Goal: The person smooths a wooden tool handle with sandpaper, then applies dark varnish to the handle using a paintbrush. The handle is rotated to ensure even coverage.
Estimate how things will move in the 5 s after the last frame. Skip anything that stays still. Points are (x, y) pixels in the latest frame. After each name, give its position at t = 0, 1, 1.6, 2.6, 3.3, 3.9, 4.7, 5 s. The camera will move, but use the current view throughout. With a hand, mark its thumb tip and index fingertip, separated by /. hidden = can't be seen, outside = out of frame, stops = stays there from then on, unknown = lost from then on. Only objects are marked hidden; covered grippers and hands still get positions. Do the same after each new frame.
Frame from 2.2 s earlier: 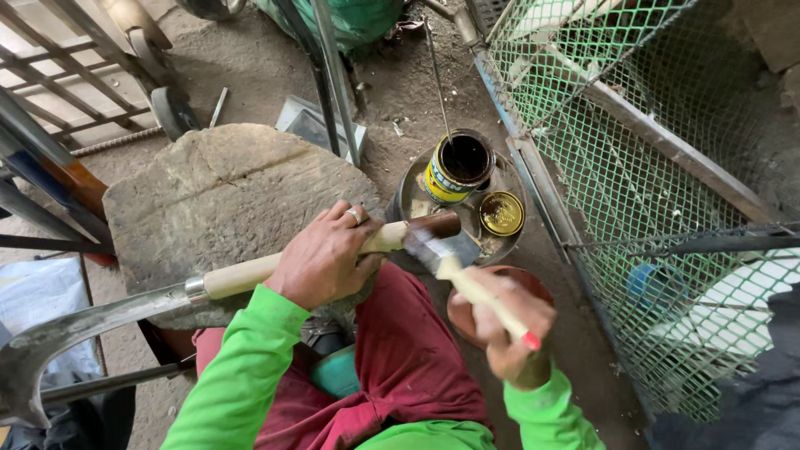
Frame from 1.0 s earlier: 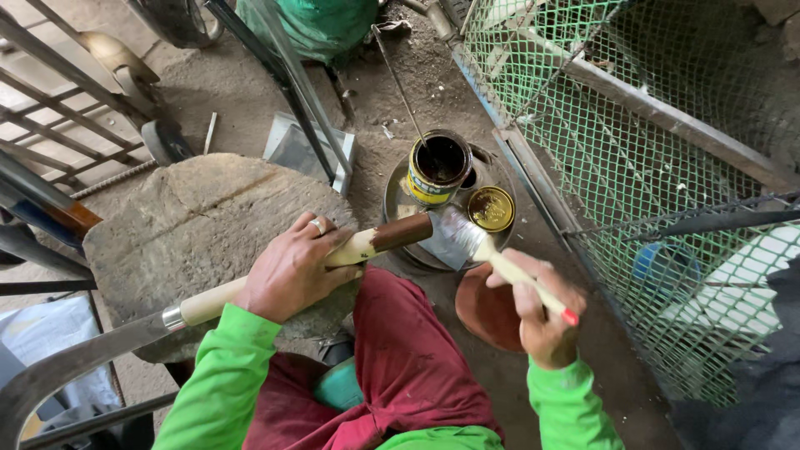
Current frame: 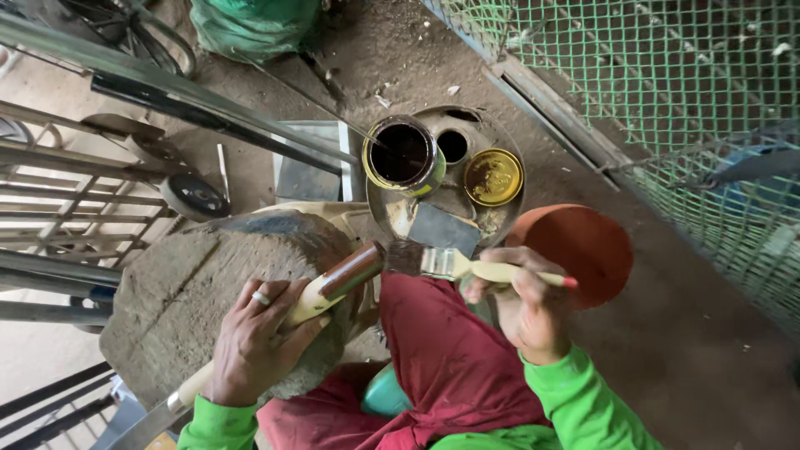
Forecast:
curved billhook with wooden handle: (190, 391) (220, 365) (190, 385) (163, 425) (180, 405) (178, 409) (184, 398) (188, 402)
paintbrush with red-tipped handle: (479, 267) (464, 245) (470, 260) (433, 293) (461, 276) (465, 211) (388, 139) (393, 143)
left hand: (319, 323)/(306, 280) (330, 317)/(317, 269) (325, 320)/(309, 272) (280, 361)/(249, 319) (276, 361)/(255, 336) (265, 354)/(228, 317) (278, 350)/(250, 312) (279, 350)/(250, 314)
right hand: (518, 280)/(490, 264) (499, 249)/(474, 239) (504, 264)/(476, 250) (464, 302)/(441, 282) (489, 288)/(469, 263) (492, 220)/(467, 193) (386, 138)/(382, 135) (390, 143)/(389, 138)

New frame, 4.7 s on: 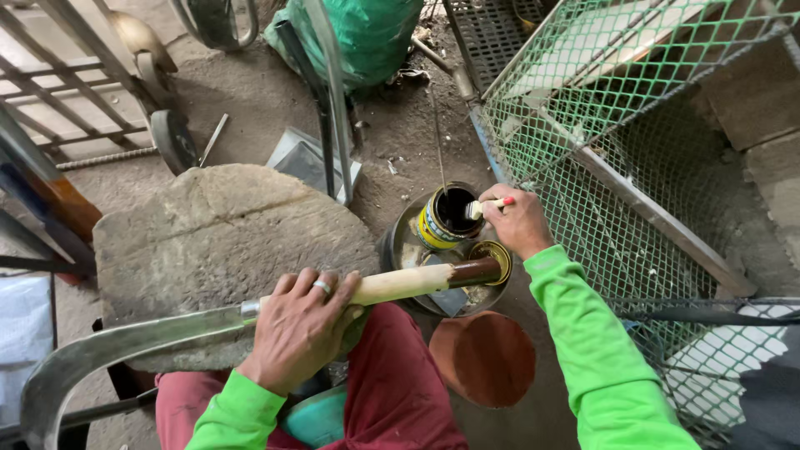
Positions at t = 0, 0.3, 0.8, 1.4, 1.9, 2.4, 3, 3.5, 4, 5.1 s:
paintbrush with red-tipped handle: (485, 206) (481, 211) (501, 210) (527, 225) (563, 296) (472, 305) (409, 356) (508, 324) (516, 305) (542, 257)
right hand: (485, 205)/(481, 201) (480, 209)/(478, 206) (508, 205)/(498, 200) (542, 221)/(528, 216) (601, 315)/(573, 289) (500, 315)/(479, 296) (410, 373)/(409, 342) (517, 333)/(511, 308) (526, 307)/(508, 288) (556, 247)/(537, 242)

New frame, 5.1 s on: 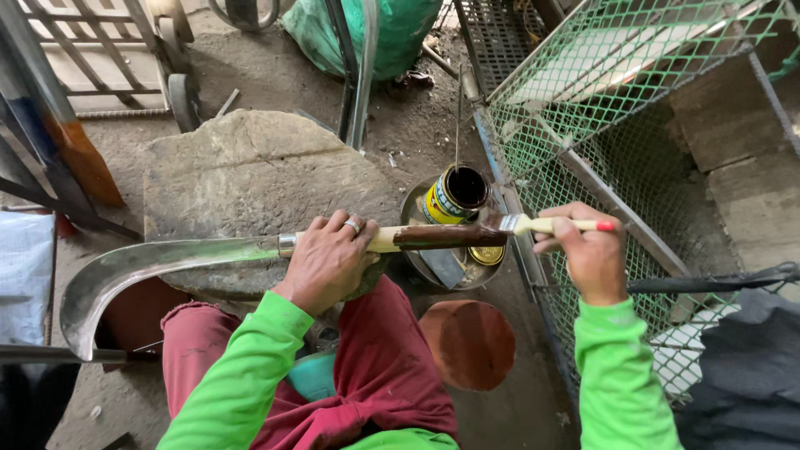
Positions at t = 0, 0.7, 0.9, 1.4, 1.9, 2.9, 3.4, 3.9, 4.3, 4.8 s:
curved billhook with wooden handle: (286, 245) (288, 242) (285, 240) (281, 240) (277, 238) (285, 237) (283, 244) (278, 263) (280, 264) (299, 252)
paintbrush with red-tipped handle: (544, 225) (549, 253) (476, 265) (488, 265) (487, 262) (470, 264) (491, 266) (494, 279) (504, 278) (507, 289)
left hand: (376, 259)/(371, 225) (377, 259)/(372, 227) (372, 261)/(370, 222) (370, 258)/(373, 219) (368, 255)/(370, 221) (374, 251)/(370, 221) (367, 264)/(373, 227) (371, 273)/(371, 239) (372, 272)/(373, 241) (387, 269)/(391, 238)
right hand: (557, 214)/(540, 213) (565, 254)/(546, 242) (498, 273)/(482, 255) (506, 277)/(492, 256) (502, 270)/(489, 252) (484, 273)/(470, 256) (507, 274)/(495, 260) (509, 286)/(498, 266) (512, 283)/(506, 264) (518, 298)/(509, 278)

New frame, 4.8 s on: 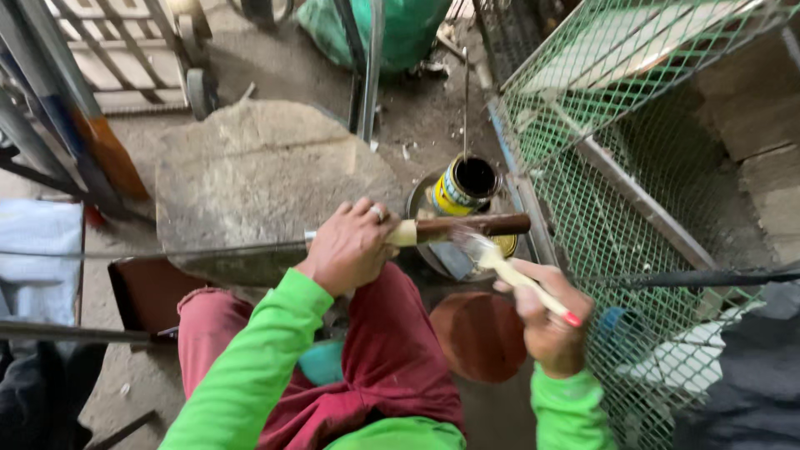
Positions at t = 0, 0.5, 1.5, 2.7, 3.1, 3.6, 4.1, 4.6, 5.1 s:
paintbrush with red-tipped handle: (512, 274) (536, 278) (474, 283) (473, 289) (566, 284) (481, 290) (509, 273) (518, 260) (499, 261)
right hand: (523, 283)/(515, 263) (539, 283)/(535, 260) (465, 298)/(468, 275) (493, 313)/(481, 289) (574, 294)/(577, 275) (498, 308)/(492, 285) (504, 286)/(508, 266) (533, 266)/(520, 253) (495, 263)/(493, 241)

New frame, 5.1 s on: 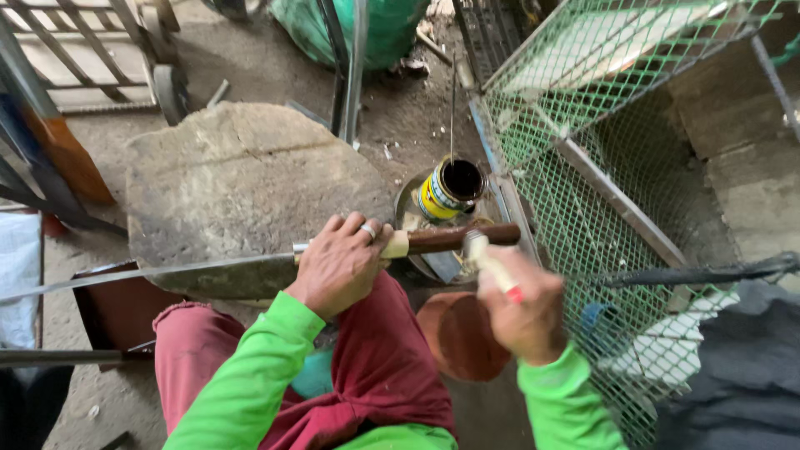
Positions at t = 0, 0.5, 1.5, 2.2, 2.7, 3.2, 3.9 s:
curved billhook with wooden handle: (299, 252) (297, 245) (298, 246) (296, 243) (285, 240) (287, 236) (292, 238)
paintbrush with red-tipped handle: (491, 265) (527, 221) (521, 223) (568, 245) (532, 265) (525, 285) (532, 287)
right hand: (487, 266)/(485, 245) (541, 210)/(524, 210) (536, 212)/(517, 211) (572, 241)/(564, 230) (539, 264)/(531, 247) (536, 293)/(533, 274) (536, 294)/(538, 274)

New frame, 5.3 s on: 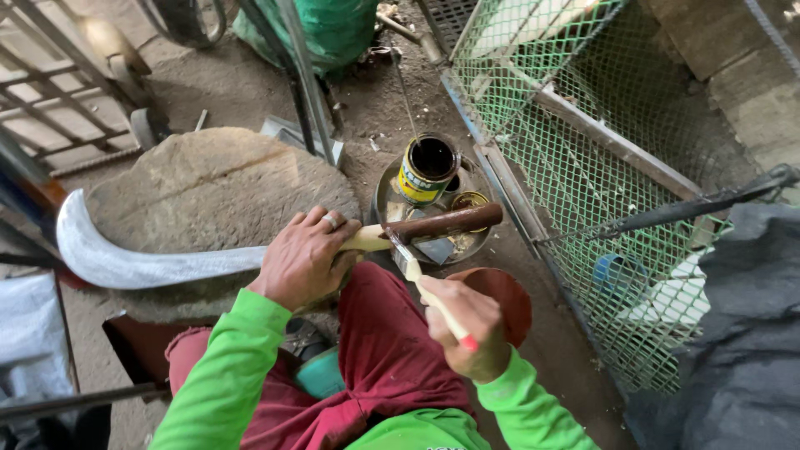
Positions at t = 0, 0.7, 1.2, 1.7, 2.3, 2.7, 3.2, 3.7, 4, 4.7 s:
paintbrush with red-tipped handle: (426, 290) (429, 291) (519, 279) (485, 280) (422, 295) (468, 282) (456, 287) (531, 266) (507, 277) (548, 260)
right hand: (438, 308)/(430, 284) (430, 308)/(427, 281) (516, 284)/(517, 264) (489, 298)/(479, 277) (431, 313)/(428, 291) (472, 290)/(469, 269) (468, 300)/(464, 278) (542, 273)/(534, 258) (503, 284)/(511, 265) (559, 264)/(553, 247)

